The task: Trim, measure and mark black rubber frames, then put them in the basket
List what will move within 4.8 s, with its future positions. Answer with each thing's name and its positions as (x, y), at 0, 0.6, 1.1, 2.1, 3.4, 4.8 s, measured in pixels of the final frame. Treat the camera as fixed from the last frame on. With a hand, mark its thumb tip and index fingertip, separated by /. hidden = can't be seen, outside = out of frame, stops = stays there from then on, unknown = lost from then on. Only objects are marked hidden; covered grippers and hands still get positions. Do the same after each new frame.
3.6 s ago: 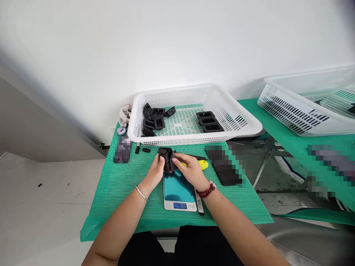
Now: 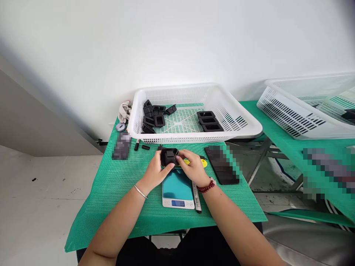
left hand: (174, 163)/(168, 154) (173, 163)/(168, 152) (173, 163)/(168, 153) (168, 158)/(164, 152) (170, 159)/(167, 155) (174, 164)/(172, 154)
right hand: (177, 156)/(175, 157) (177, 156)/(176, 157) (177, 156)/(175, 157) (181, 150)/(179, 154) (177, 156)/(173, 156) (185, 151)/(180, 152)

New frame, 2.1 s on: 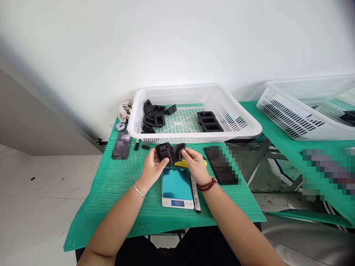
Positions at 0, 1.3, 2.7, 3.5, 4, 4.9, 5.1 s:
black rubber frame: (169, 153) (170, 156) (175, 156) (169, 161) stops
left hand: (168, 158)/(164, 151) (170, 159)/(167, 155) (174, 164)/(172, 154) (170, 161)/(171, 155) stops
right hand: (182, 150)/(179, 154) (178, 156)/(173, 156) (186, 151)/(181, 152) (176, 155)/(182, 163) (176, 156)/(175, 160) (176, 158)/(175, 161) (176, 158)/(176, 162)

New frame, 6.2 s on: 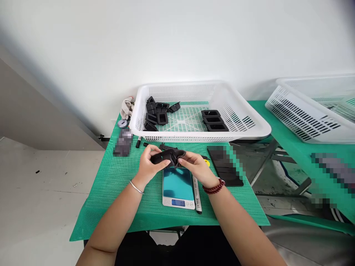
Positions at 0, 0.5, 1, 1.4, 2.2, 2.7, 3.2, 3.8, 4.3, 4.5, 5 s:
left hand: (170, 161)/(159, 152) (163, 154)/(159, 149) (166, 155)/(168, 152) (166, 155)/(168, 154) (167, 155)/(165, 153) (169, 155)/(169, 150) (168, 155)/(170, 151) (167, 154)/(169, 150) (169, 156)/(170, 149) (165, 153)/(168, 149) (170, 155)/(170, 149)
right hand: (178, 159)/(174, 158) (179, 154)/(177, 155) (177, 157)/(179, 166) (176, 158)/(178, 168) (174, 160)/(174, 166) (177, 156)/(180, 162) (178, 156)/(182, 163) (178, 155)/(180, 161) (178, 154)/(181, 162) (177, 157)/(175, 160) (178, 153)/(177, 160)

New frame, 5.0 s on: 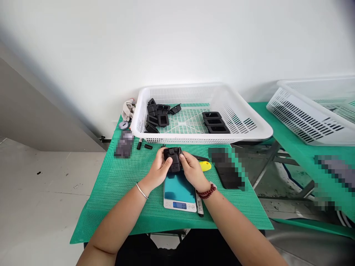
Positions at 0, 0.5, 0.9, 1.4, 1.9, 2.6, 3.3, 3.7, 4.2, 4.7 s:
left hand: (171, 157)/(171, 151) (169, 156)/(170, 150) (165, 154)/(167, 150) (162, 153)/(165, 148) (166, 156)/(167, 149) (176, 167)/(169, 151) (171, 163)/(168, 155) stops
right hand: (179, 154)/(179, 162) (179, 155)/(178, 160) (176, 158)/(174, 161) (185, 152)/(185, 161) (177, 158)/(177, 163) (182, 154)/(182, 162) (180, 158)/(180, 166) (178, 163)/(179, 169) (179, 162)/(182, 170) (180, 163)/(180, 167)

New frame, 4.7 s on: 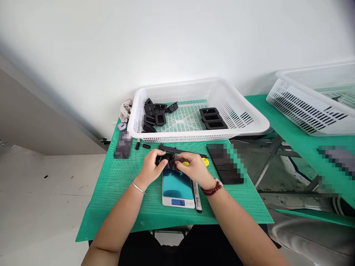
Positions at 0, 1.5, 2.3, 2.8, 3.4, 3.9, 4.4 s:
black rubber frame: (167, 160) (157, 150) (153, 149) (156, 148) stops
white marker pen: (197, 197) (197, 197) (206, 161) (182, 163) (185, 159) (180, 159) (187, 166)
left hand: (167, 159)/(164, 155) (154, 149)/(154, 145) (151, 148)/(149, 145) (155, 151)/(151, 144) stops
right hand: (177, 161)/(177, 165) (192, 177)/(194, 179) (216, 160)/(217, 149) (170, 155)/(173, 152) (175, 152)/(177, 151) (170, 156)/(171, 147) (175, 156)/(177, 153)

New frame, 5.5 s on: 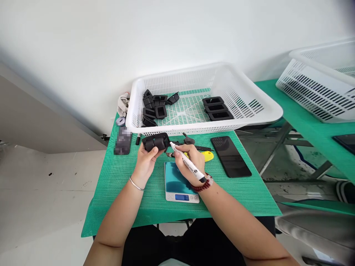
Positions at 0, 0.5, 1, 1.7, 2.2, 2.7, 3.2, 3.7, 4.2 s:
black rubber frame: (156, 143) (156, 143) (161, 149) (163, 151) (159, 144) (166, 149) (162, 146) (159, 145) (154, 144)
white marker pen: (187, 162) (188, 157) (192, 163) (191, 163) (187, 158) (197, 156) (191, 165) (187, 157) (190, 166)
left hand: (158, 147)/(154, 138) (155, 147)/(155, 139) (167, 155)/(159, 146) (168, 157)/(161, 147) (154, 147)/(156, 138) (170, 157)/(162, 144) (166, 154)/(157, 143) (164, 154)/(153, 142) (159, 150)/(152, 140)
right hand: (176, 151)/(177, 148) (177, 149)/(178, 142) (180, 153)/(177, 148) (177, 152)/(175, 147) (176, 151)/(177, 139) (187, 151)/(184, 137) (178, 153)/(177, 152) (177, 150)/(177, 143) (179, 154)/(177, 153)

